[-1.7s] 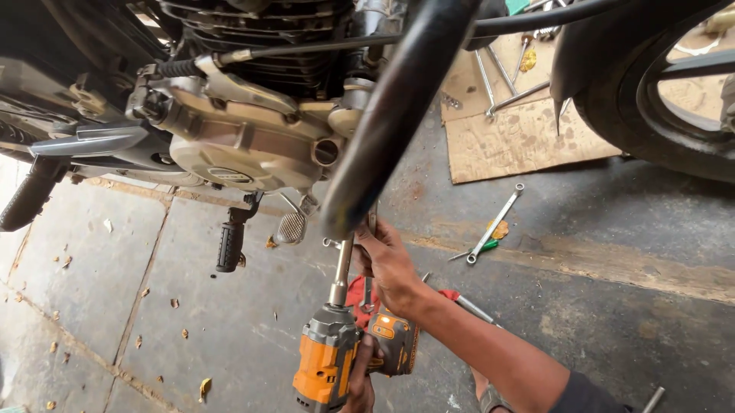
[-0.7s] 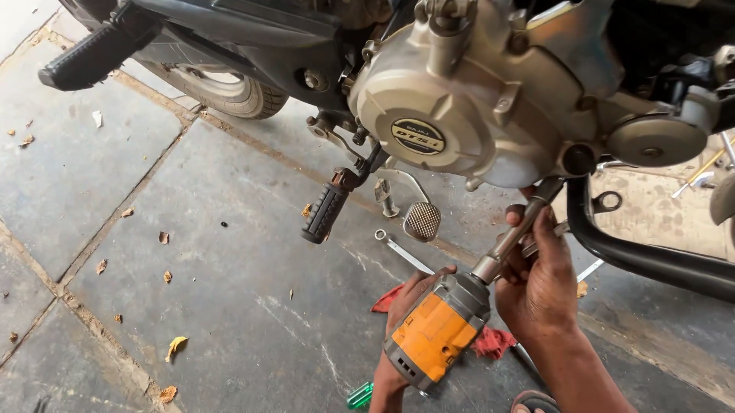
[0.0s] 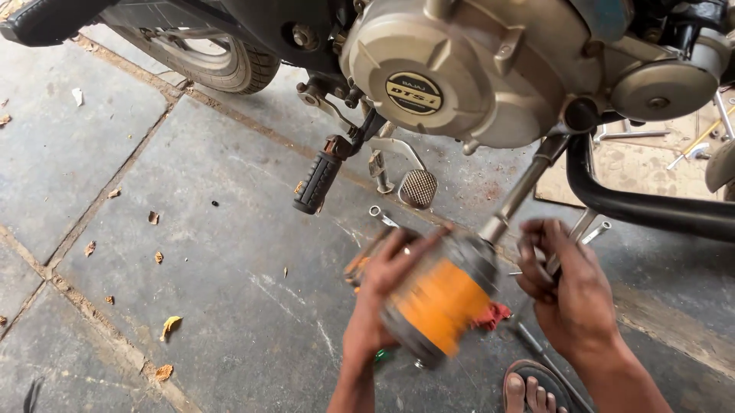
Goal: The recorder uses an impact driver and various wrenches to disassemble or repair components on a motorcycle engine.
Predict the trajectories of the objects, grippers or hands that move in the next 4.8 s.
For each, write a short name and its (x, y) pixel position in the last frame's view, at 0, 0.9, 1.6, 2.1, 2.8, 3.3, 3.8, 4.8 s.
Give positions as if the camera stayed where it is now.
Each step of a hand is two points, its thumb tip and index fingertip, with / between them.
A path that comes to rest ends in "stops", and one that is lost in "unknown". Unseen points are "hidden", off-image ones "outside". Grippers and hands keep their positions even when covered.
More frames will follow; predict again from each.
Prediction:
orange cordless impact driver: (436, 293) (400, 297) (395, 314) (424, 316) (433, 308) (435, 315) (442, 321) (439, 314)
silver combination wrench: (571, 239) (534, 319) (554, 268) (564, 135) hidden hidden hidden hidden
left hand: (454, 304)/(451, 229) (431, 301)/(429, 297) (421, 306)/(423, 307) (450, 299)/(445, 289) (460, 294)/(456, 294) (464, 301)/(457, 296) (469, 301)/(468, 298) (466, 300)/(459, 291)
right hand: (558, 223)/(528, 228) (543, 269)/(536, 274) (549, 229)/(542, 223) (534, 209)/(545, 192) (510, 273)/(505, 269) (520, 269)/(511, 269) (528, 264)/(517, 263) (549, 268)/(535, 259)

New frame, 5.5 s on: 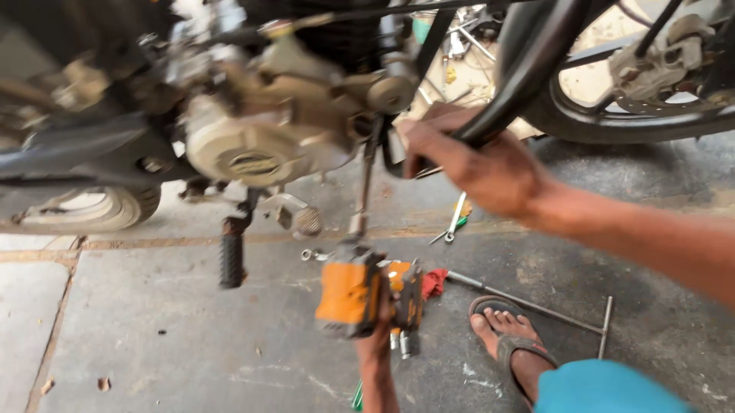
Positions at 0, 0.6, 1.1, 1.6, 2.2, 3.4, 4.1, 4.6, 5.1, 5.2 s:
orange cordless impact driver: (359, 293) (303, 363) (359, 300) (392, 311) (410, 301) (491, 270) (469, 286) (438, 284) (454, 275) (459, 273)
steel T-handle socket wrench: (534, 306) (534, 306) (487, 279) (391, 142) stops
left hand: (386, 279)/(381, 265) (380, 294)/(383, 302) (377, 282)/(375, 274) (378, 288)/(370, 270) (355, 285)/(351, 282) (400, 290)/(396, 283) (388, 296)/(378, 282) (377, 294)/(371, 288) (388, 297)/(386, 294) (391, 299)/(388, 300)
right hand: (404, 148)/(407, 174) (465, 278)/(479, 272) (486, 298)/(463, 289) (460, 268)/(447, 260) (509, 227)/(501, 224) (528, 204)/(514, 203) (525, 200)/(514, 203) (531, 220)/(524, 222) (523, 218)/(516, 220) (523, 218)/(517, 220)

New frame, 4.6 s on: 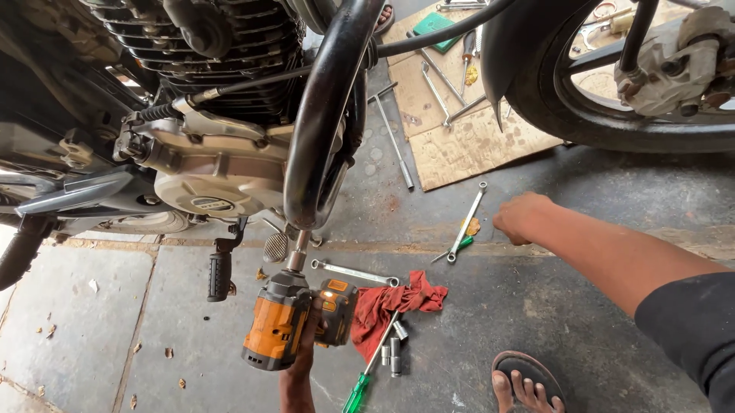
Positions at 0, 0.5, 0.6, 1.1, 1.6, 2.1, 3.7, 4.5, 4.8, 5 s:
orange cordless impact driver: (291, 319) (300, 314) (299, 314) (334, 307) (384, 329) (442, 177) (432, 177) stops
steel T-handle socket wrench: hidden hidden hidden hidden hidden hidden hidden (361, 321) (311, 323) (300, 303)
left hand: (319, 302)/(317, 295) (324, 307)/(328, 302) (323, 310)/(325, 310) (354, 305)/(354, 287) (387, 333)/(394, 335) (432, 196)/(434, 196) (353, 391)/(357, 379) (387, 403)/(388, 356) (311, 409)/(315, 393) (283, 379)/(308, 365)
right hand: (524, 233)/(519, 233) (516, 230)/(511, 231) (516, 229)/(513, 231) (502, 227)/(494, 226) (349, 243)/(361, 253) (479, 198)/(482, 180) (399, 144)/(408, 141) (341, 219)/(352, 244) (307, 228)/(308, 241) (301, 220)/(300, 225)

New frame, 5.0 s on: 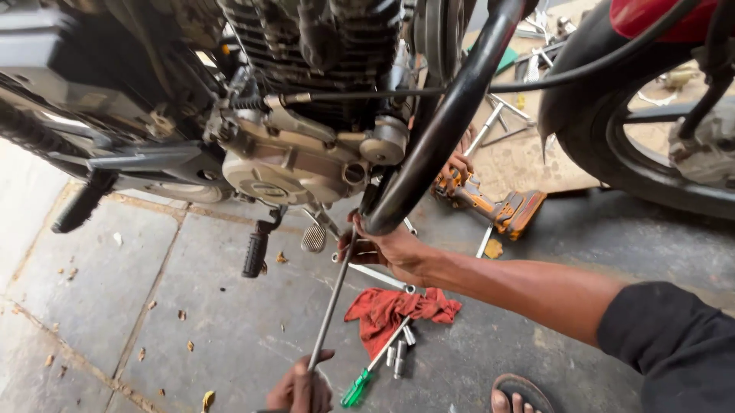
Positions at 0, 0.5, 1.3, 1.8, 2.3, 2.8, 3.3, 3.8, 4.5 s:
steel T-handle socket wrench: (333, 298) (337, 283) (344, 270) (349, 270) (343, 266) (350, 267) (353, 266) (350, 270) (348, 269)
left hand: (302, 368)/(325, 359) (317, 324)/(341, 318) (322, 324)/(336, 314) (335, 323)/(331, 299) (324, 320)/(328, 306) (328, 321)/(332, 310) (327, 328)/(331, 318) (319, 323)/(336, 321) (318, 326)/(336, 326)
right hand: (355, 222)/(350, 226) (367, 213)/(363, 222) (408, 276)/(413, 284) (422, 279)/(427, 287) (421, 282)/(426, 289) (381, 278)/(402, 267) (376, 276)/(397, 260) (370, 249)/(382, 225) (383, 241)/(377, 228)

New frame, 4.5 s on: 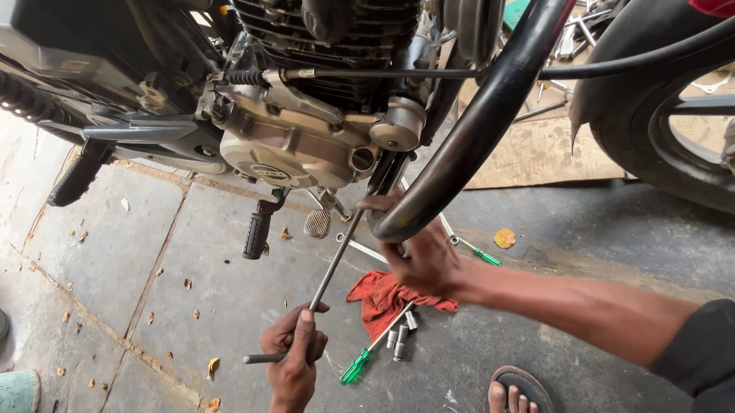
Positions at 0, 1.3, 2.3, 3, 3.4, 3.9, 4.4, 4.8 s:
silver combination wrench: hidden (408, 213) (482, 131) (443, 128) (446, 128) (475, 130) (486, 133) (470, 119)
steel T-handle socket wrench: (339, 255) (386, 396) (383, 380) stops
left hand: (306, 311)/(326, 310) (331, 391)/(323, 387) (379, 230)/(366, 203) (353, 227)/(351, 155) (312, 225)/(319, 163) (363, 208)/(369, 164) (373, 209)/(378, 172) (378, 209)/(382, 170)
right hand: (377, 229)/(371, 213) (420, 229)/(417, 230) (420, 140)/(449, 146) (442, 134)/(462, 140) (452, 130)/(470, 129) (453, 132)/(460, 135) (458, 125)/(469, 144) (432, 131)/(435, 137)

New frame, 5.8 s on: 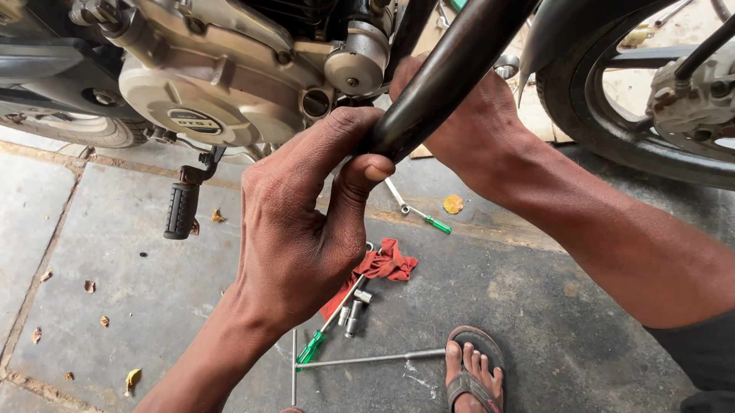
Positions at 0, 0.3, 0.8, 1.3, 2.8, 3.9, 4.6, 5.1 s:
silver combination wrench: (448, 78) (446, 71) (510, 157) (456, 313) hidden (436, 291) stops
steel T-handle socket wrench: (365, 359) (365, 359) (365, 359) (370, 378) (277, 366) (192, 338) (198, 409) (239, 322)
left hand: (393, 153)/(387, 119) (397, 151)/(390, 115) (331, 224)/(312, 222) (301, 401)/(288, 370) (211, 403)/(231, 406) (134, 351)/(140, 357) outside (178, 367)/(195, 376)
right hand: (402, 105)/(401, 109) (407, 92)/(414, 93) (542, 157)/(538, 167) (479, 315)/(471, 308) (371, 311)/(368, 296) (521, 132)/(521, 116) (292, 181)/(288, 175) (309, 219)/(305, 219)

